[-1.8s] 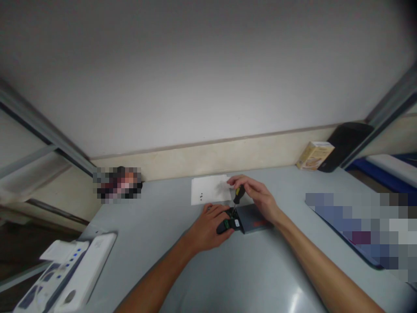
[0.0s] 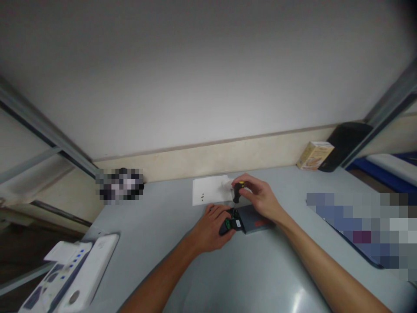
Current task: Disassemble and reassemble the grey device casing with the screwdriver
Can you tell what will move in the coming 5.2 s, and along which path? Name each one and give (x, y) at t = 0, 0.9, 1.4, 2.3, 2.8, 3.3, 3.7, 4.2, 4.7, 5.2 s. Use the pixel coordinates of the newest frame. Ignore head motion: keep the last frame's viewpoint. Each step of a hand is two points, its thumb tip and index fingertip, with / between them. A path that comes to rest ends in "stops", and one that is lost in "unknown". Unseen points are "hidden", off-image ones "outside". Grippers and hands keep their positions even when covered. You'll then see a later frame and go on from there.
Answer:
black and yellow screwdriver: (237, 194) (237, 195) (237, 194) (240, 188) (248, 182) (233, 193) (228, 197) (226, 198) (217, 198) (220, 197)
left hand: (233, 231)/(234, 221) (232, 231)/(233, 221) (228, 224)/(230, 214) (225, 213)/(226, 214) (216, 195)/(217, 194) (214, 196)/(217, 197) (215, 209)/(217, 215) stops
right hand: (238, 189)/(233, 184) (237, 189)/(233, 187) (239, 188)/(236, 186) (246, 181)/(245, 176) (253, 173)/(255, 169) (235, 186)/(236, 182) (229, 192)/(229, 188) (227, 193)/(226, 188) (214, 189)/(211, 191) (221, 188)/(217, 189)

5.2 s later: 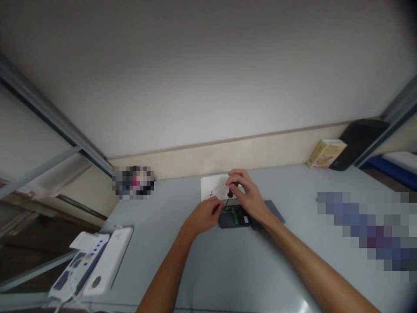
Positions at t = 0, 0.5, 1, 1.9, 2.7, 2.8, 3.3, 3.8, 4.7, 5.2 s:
right hand: (231, 185)/(227, 186) (230, 186)/(227, 187) (228, 188)/(225, 187) (236, 183)/(229, 181) (235, 185)/(228, 182) (237, 185)/(230, 183) (235, 184)/(233, 186) (235, 184)/(229, 180) (239, 181)/(232, 181) (232, 187)/(231, 185)

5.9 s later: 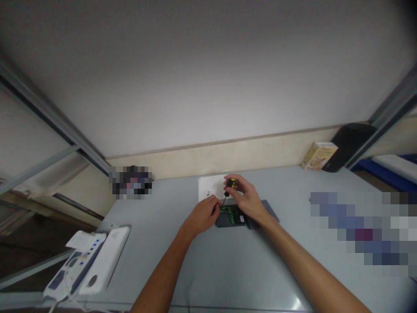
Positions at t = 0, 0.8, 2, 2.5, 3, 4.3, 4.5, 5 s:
black and yellow screwdriver: (228, 190) (228, 191) (253, 181) (254, 182) (254, 181) (267, 187) (249, 209) (244, 216)
left hand: (218, 206)/(222, 208) (218, 206)/(222, 208) (218, 195)/(219, 195) (223, 191)/(222, 191) (218, 189)/(219, 191) (219, 211)/(220, 200) (223, 234)/(220, 208) (215, 233)/(215, 216)
right hand: (227, 188)/(225, 179) (228, 187)/(226, 178) (254, 171)/(256, 167) (254, 172)/(256, 168) (255, 172)/(257, 168) (268, 176)/(262, 171) (240, 214)/(235, 207) (237, 228)/(228, 215)

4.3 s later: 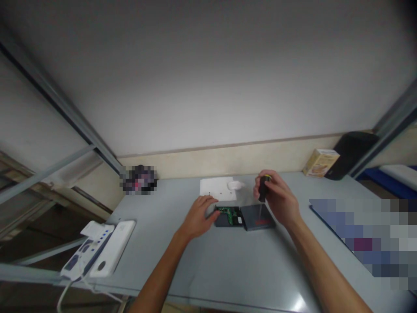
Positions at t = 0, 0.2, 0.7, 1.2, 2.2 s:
black and yellow screwdriver: (263, 190) (245, 210) (242, 218) (256, 235) (271, 234)
green circuit board: (231, 216) (230, 214) (227, 217) (236, 234) (240, 243)
left hand: (218, 211)/(219, 200) (220, 233)/(219, 208) (212, 232)/(213, 215) (212, 232)/(212, 216) (226, 236)/(229, 230)
right hand: (264, 180)/(259, 175) (236, 214)/(232, 208) (234, 228)/(226, 216) (244, 245)/(234, 230) (259, 232)/(248, 219)

